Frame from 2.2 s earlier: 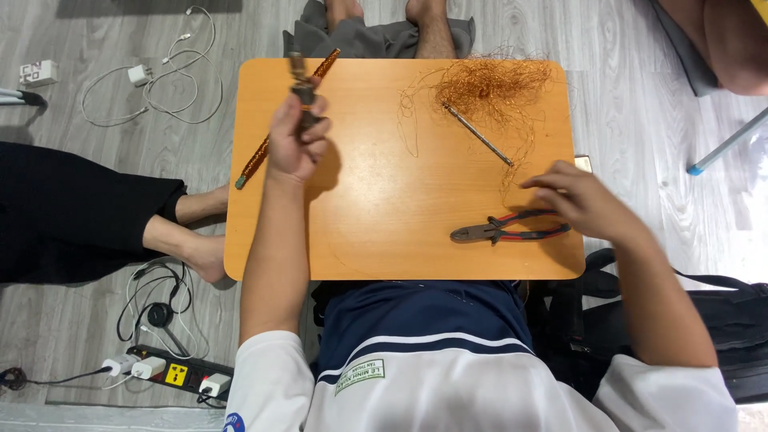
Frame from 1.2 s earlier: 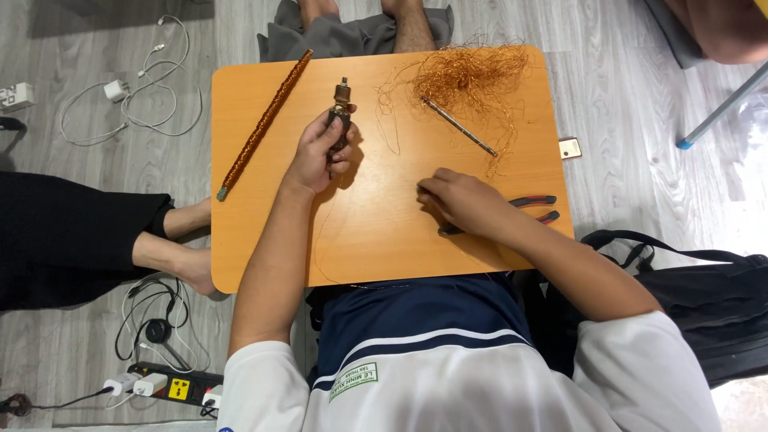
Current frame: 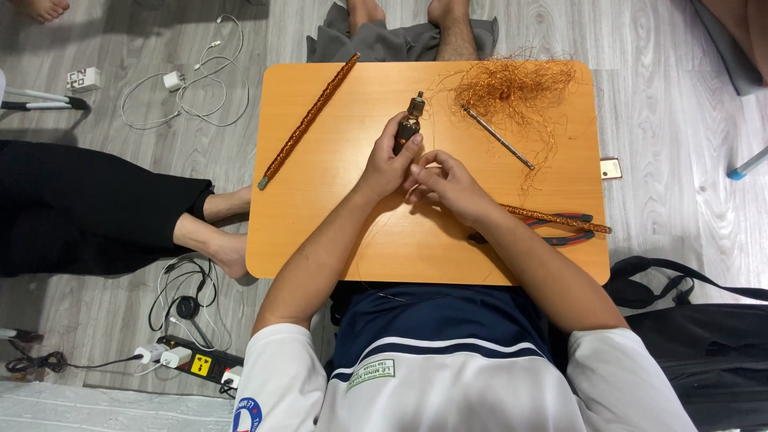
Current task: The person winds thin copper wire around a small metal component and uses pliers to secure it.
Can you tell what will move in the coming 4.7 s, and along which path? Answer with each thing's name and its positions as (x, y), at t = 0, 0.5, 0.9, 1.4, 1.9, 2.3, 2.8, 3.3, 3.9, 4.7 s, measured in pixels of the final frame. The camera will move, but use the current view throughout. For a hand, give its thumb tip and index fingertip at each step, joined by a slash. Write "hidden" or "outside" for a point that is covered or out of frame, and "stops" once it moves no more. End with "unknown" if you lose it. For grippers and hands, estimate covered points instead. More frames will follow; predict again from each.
small metal motor armature: (407, 132) (411, 134) (415, 140) (404, 130) (400, 128) (396, 124) (405, 129) (399, 127) (393, 122) (392, 128)
thin copper wire strand: (413, 172) (413, 172) (417, 173) (408, 179) (405, 181) (417, 158) (405, 180) (435, 146) (429, 149) (435, 147)
left hand: (422, 139)/(417, 114) (426, 142)/(419, 118) (430, 147)/(423, 121) (417, 140)/(410, 113) (411, 134)/(406, 111) (399, 125)/(403, 105) (416, 137)/(410, 110) (408, 130)/(408, 110) (408, 125)/(400, 115) (393, 112)/(397, 118)
right hand: (413, 167)/(414, 163) (411, 178)/(418, 162) (413, 178)/(419, 167) (410, 186)/(408, 169) (405, 188)/(402, 176) (421, 160)/(419, 155) (407, 186)/(403, 185) (443, 150)/(435, 153) (435, 153)/(427, 156) (442, 150)/(434, 154)

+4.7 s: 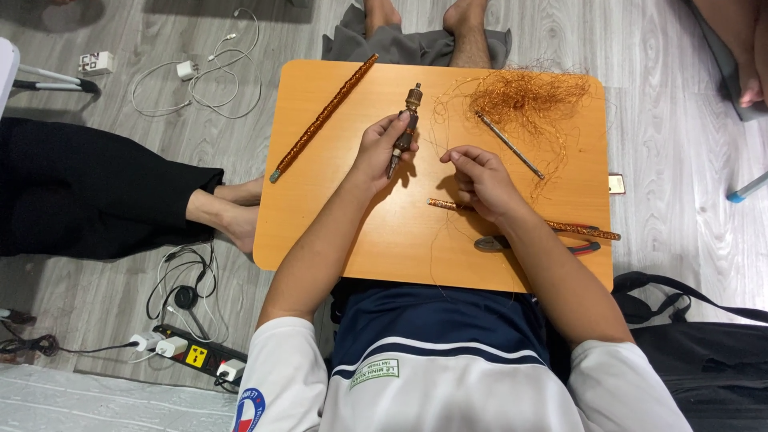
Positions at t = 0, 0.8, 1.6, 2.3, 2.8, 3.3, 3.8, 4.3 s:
small metal motor armature: (404, 130) (403, 131) (412, 136) (412, 129) (409, 129) (419, 132) stops
left hand: (407, 114)/(410, 120) (412, 122)/(407, 127) (408, 122)/(419, 131) (407, 117)/(421, 112) (424, 133)/(423, 124) (413, 122)/(419, 121) (413, 125)/(426, 127) (431, 138)/(434, 129)

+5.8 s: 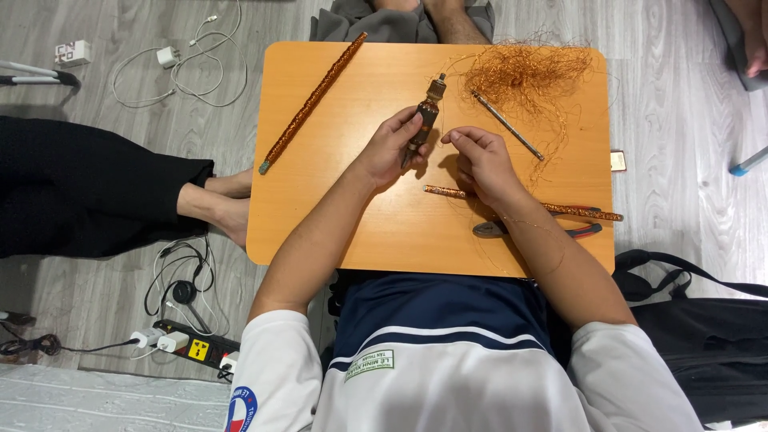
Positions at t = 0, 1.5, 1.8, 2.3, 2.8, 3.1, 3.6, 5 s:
left hand: (421, 115)/(428, 110) (426, 123)/(425, 119) (418, 116)/(425, 111) (421, 122)/(413, 124) (412, 109)/(431, 121) (401, 103)/(418, 123) (424, 121)/(430, 125) (409, 106)/(413, 119)

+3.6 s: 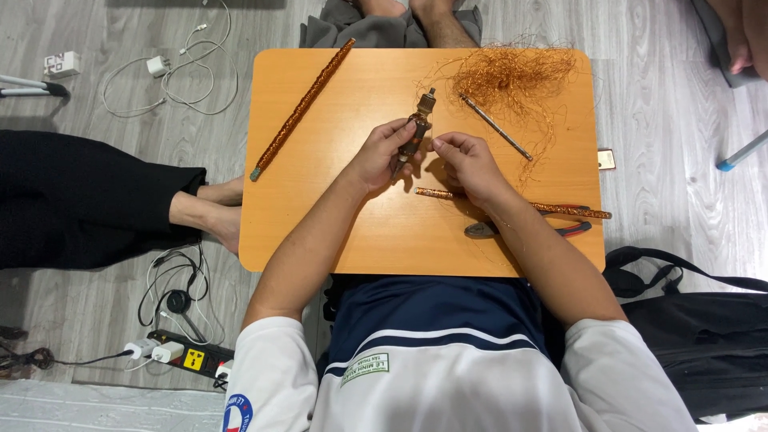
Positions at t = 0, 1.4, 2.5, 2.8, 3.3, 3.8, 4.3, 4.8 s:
left hand: (414, 126)/(420, 130) (398, 112)/(403, 124) (411, 122)/(405, 124) (410, 120)/(420, 120) (410, 119)/(418, 123) (412, 127)/(401, 116) (407, 119)/(421, 108) (415, 129)/(418, 117)

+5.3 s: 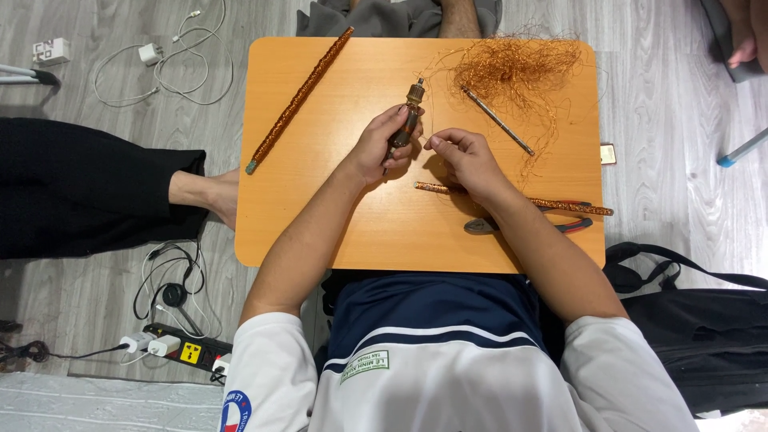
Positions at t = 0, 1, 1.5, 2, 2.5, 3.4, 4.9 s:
left hand: (404, 106)/(421, 108) (410, 111)/(420, 122) (414, 115)/(409, 120) (408, 110)/(415, 112) (411, 115)/(408, 114) (395, 97)/(418, 108) (423, 126)/(420, 100)

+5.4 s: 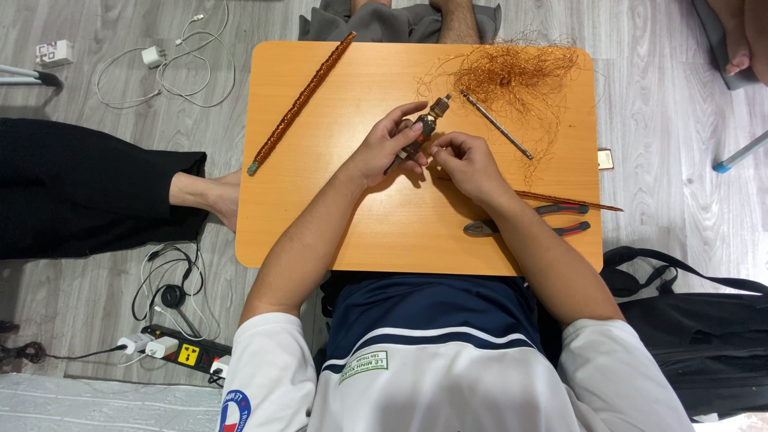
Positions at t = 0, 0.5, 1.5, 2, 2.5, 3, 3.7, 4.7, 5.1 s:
rod wound with copper wire: (528, 194) (519, 186) (509, 190) (509, 190) (504, 190) (505, 185) (508, 183) (513, 181) (505, 182)
thin copper wire strand: (433, 146) (428, 149) (422, 157) (424, 159) (418, 161) (424, 152) (430, 148) (436, 142) (424, 148)
left hand: (420, 124)/(425, 105) (407, 114)/(416, 124) (419, 122)/(429, 124) (422, 134)/(424, 121) (426, 137)/(428, 123) (419, 130)/(415, 125) (413, 118)/(413, 119) (403, 124)/(415, 110) (406, 118)/(416, 113)
right hand: (434, 154)/(431, 152) (429, 153)/(425, 154) (422, 164)/(420, 158) (428, 169)/(425, 165) (428, 170)/(426, 171) (430, 161)/(432, 163) (435, 156)/(438, 159) (440, 149)/(446, 152) (431, 156)/(435, 157)

